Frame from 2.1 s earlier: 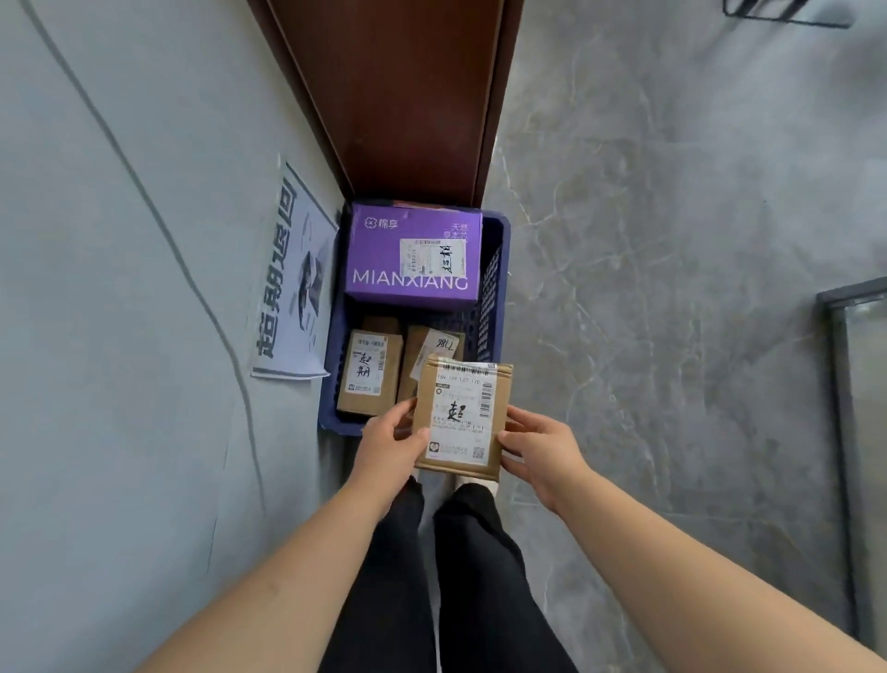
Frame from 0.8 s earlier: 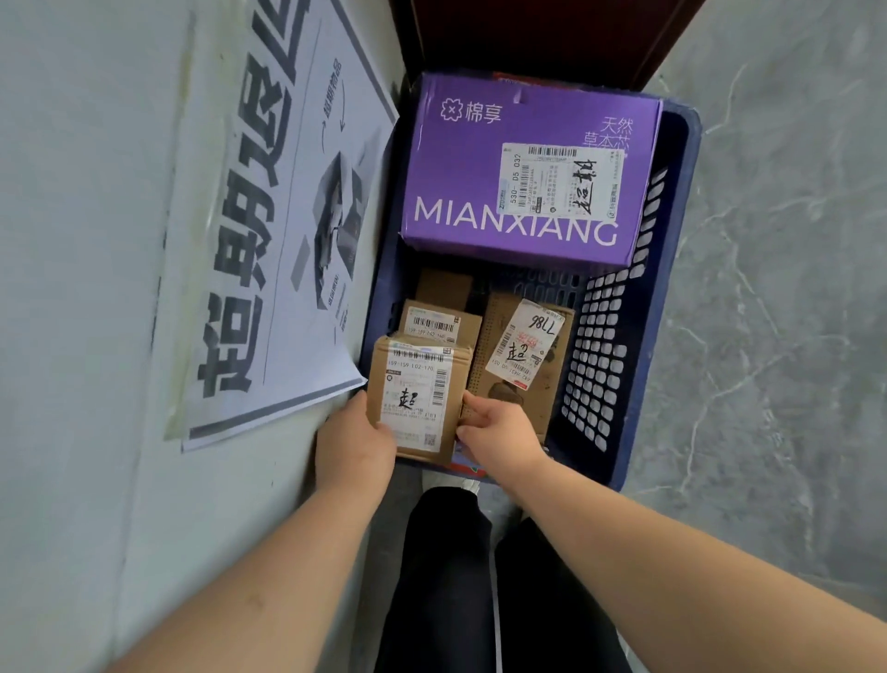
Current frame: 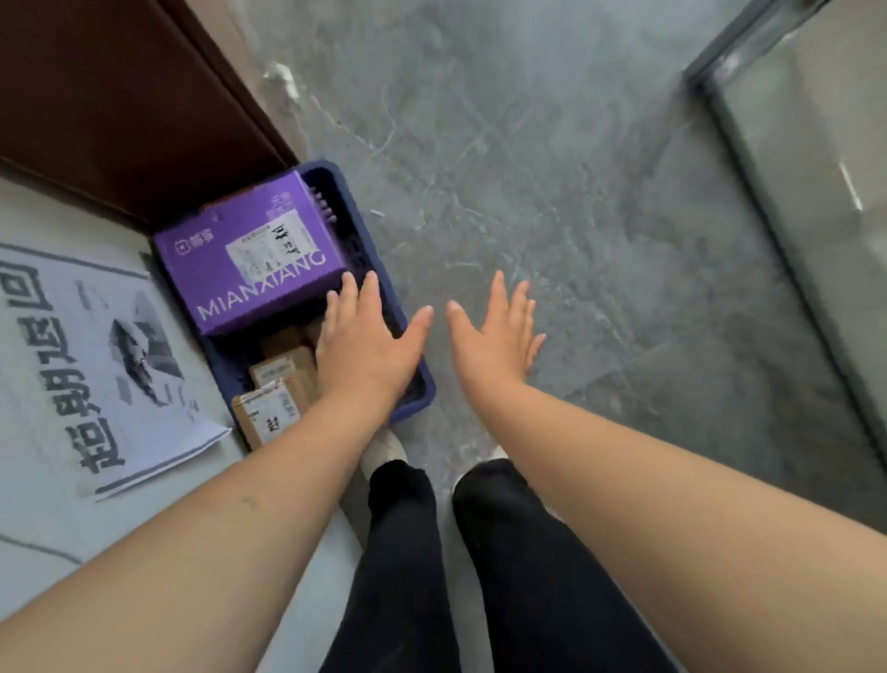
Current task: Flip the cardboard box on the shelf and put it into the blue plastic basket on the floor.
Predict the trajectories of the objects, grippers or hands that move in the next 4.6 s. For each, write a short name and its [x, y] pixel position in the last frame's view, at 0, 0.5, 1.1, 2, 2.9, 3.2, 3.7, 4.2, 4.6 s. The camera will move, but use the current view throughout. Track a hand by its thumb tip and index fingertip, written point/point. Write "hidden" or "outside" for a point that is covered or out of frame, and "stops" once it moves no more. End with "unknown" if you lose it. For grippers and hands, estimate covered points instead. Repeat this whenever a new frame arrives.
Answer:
left hand: [423, 303]/[363, 267] outside unknown
right hand: [452, 302]/[501, 270] outside unknown

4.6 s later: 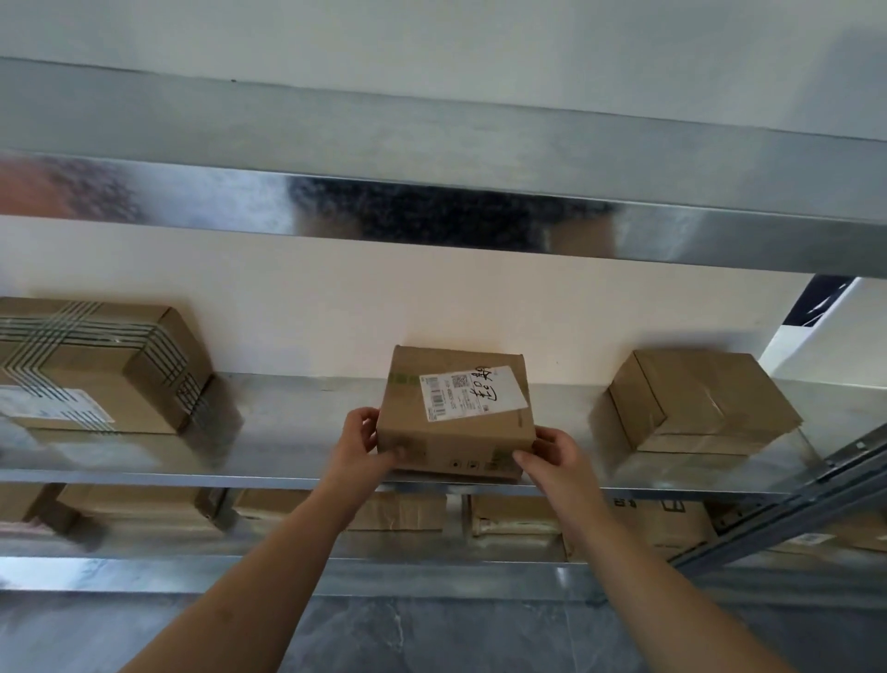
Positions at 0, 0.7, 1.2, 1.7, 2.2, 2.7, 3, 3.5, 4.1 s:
cardboard box with green tape and diamond logo: [457, 411] [456, 387] [449, 382] [428, 387] [366, 509] outside outside hidden hidden
left hand: [405, 453]/[384, 414] [421, 368]/[412, 329] [408, 397]/[389, 338] [379, 441]/[355, 372] [313, 626]/[291, 511] outside outside unknown
right hand: [511, 452]/[522, 428] [466, 479]/[493, 400] [504, 383]/[493, 374] [462, 402]/[449, 389] [424, 526]/[415, 503] outside outside unknown

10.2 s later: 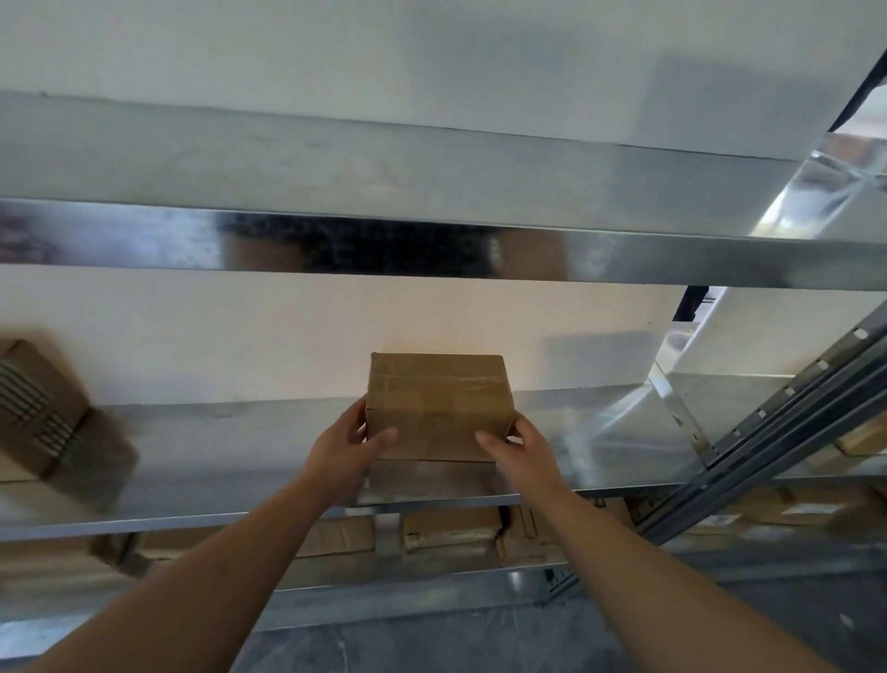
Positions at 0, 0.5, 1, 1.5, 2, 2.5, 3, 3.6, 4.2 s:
cardboard box with red-and-white 7786 label: [439, 405] [444, 399] [438, 414] [439, 409] [415, 405] [388, 427] [338, 467] outside hidden
left hand: [396, 431]/[382, 398] [385, 433]/[379, 398] [398, 441]/[377, 430] [376, 408]/[366, 404] [379, 354]/[362, 337] [351, 394]/[338, 395] [290, 459]/[289, 433] outside unknown
right hand: [476, 426]/[487, 412] [494, 430]/[508, 412] [483, 445]/[496, 457] [495, 451]/[494, 455] [445, 478]/[458, 460] [405, 441]/[419, 395] [356, 492]/[362, 443] outside unknown

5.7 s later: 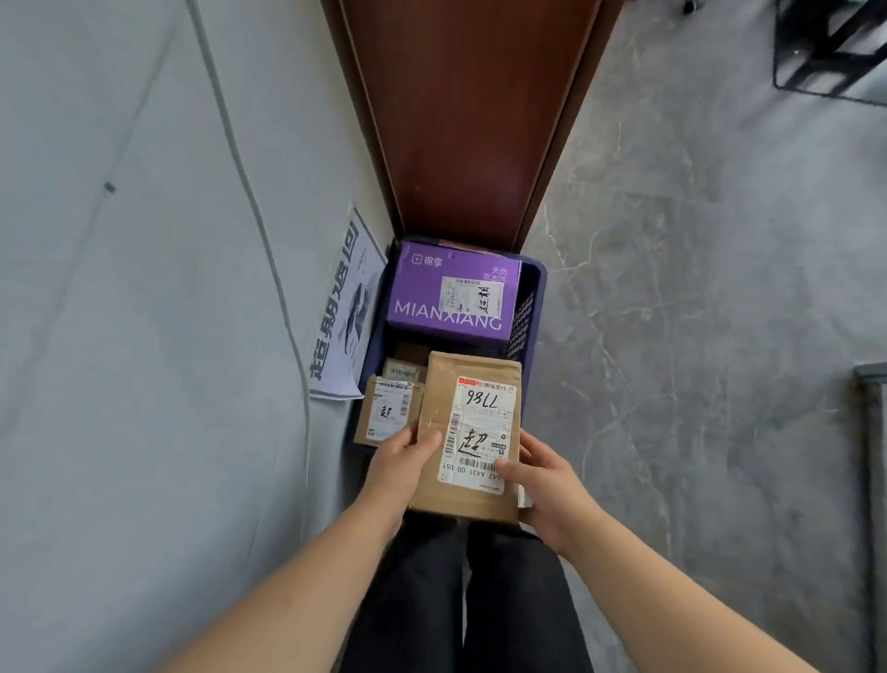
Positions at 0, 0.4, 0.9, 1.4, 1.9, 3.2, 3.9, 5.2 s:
cardboard box with red-and-white 7786 label: [468, 436] [445, 404] [447, 388] [429, 359] [427, 355] [424, 348] hidden hidden
left hand: [441, 431]/[446, 423] [421, 409]/[416, 396] [420, 384]/[385, 358] [386, 361]/[378, 353] [385, 368]/[378, 363] [437, 354]/[408, 335] outside outside
right hand: [495, 467]/[500, 427] [464, 421]/[475, 400] [473, 390]/[470, 368] [469, 357]/[485, 355] [467, 353]/[475, 337] [496, 362]/[521, 344] outside outside

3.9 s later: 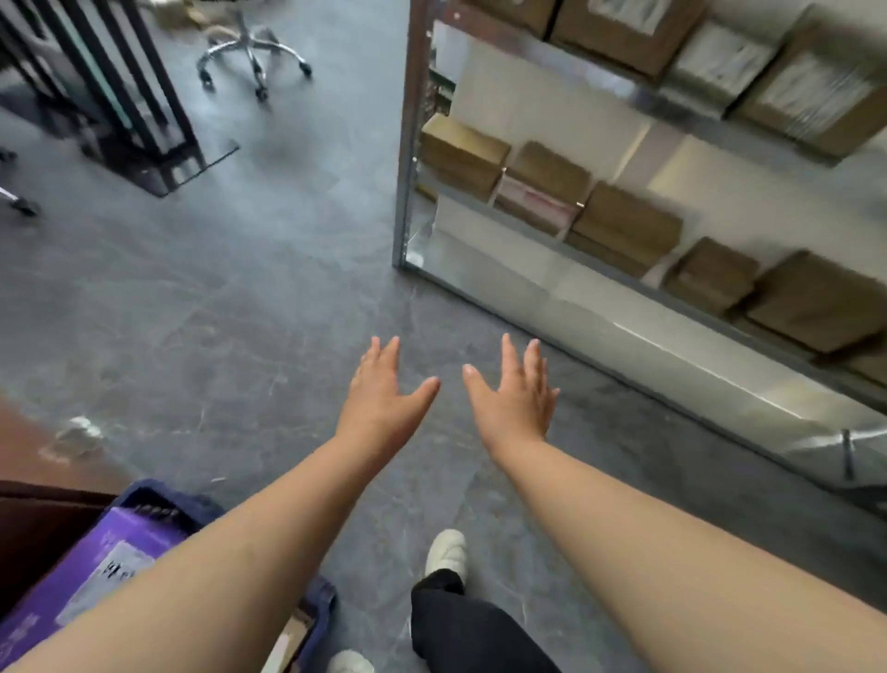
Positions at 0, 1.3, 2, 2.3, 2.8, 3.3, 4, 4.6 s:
long cardboard box with 7022 label: [463, 153] [463, 153] [469, 143] [469, 149] [482, 146] [481, 154] [482, 150] [477, 147]
left hand: [435, 376]/[392, 333] [485, 70]/[461, 74] [445, 126]/[440, 111] [442, 128]/[426, 122] [460, 102]/[443, 119] [446, 133]/[442, 131] [455, 139]/[445, 135] [448, 150]/[440, 137]
right hand: [468, 363]/[508, 332] [499, 87]/[516, 87] [493, 151]/[510, 152] [502, 166]/[519, 161] [487, 166]/[515, 172] [512, 163]/[529, 160] [498, 163]/[514, 167] [501, 179]/[521, 147]

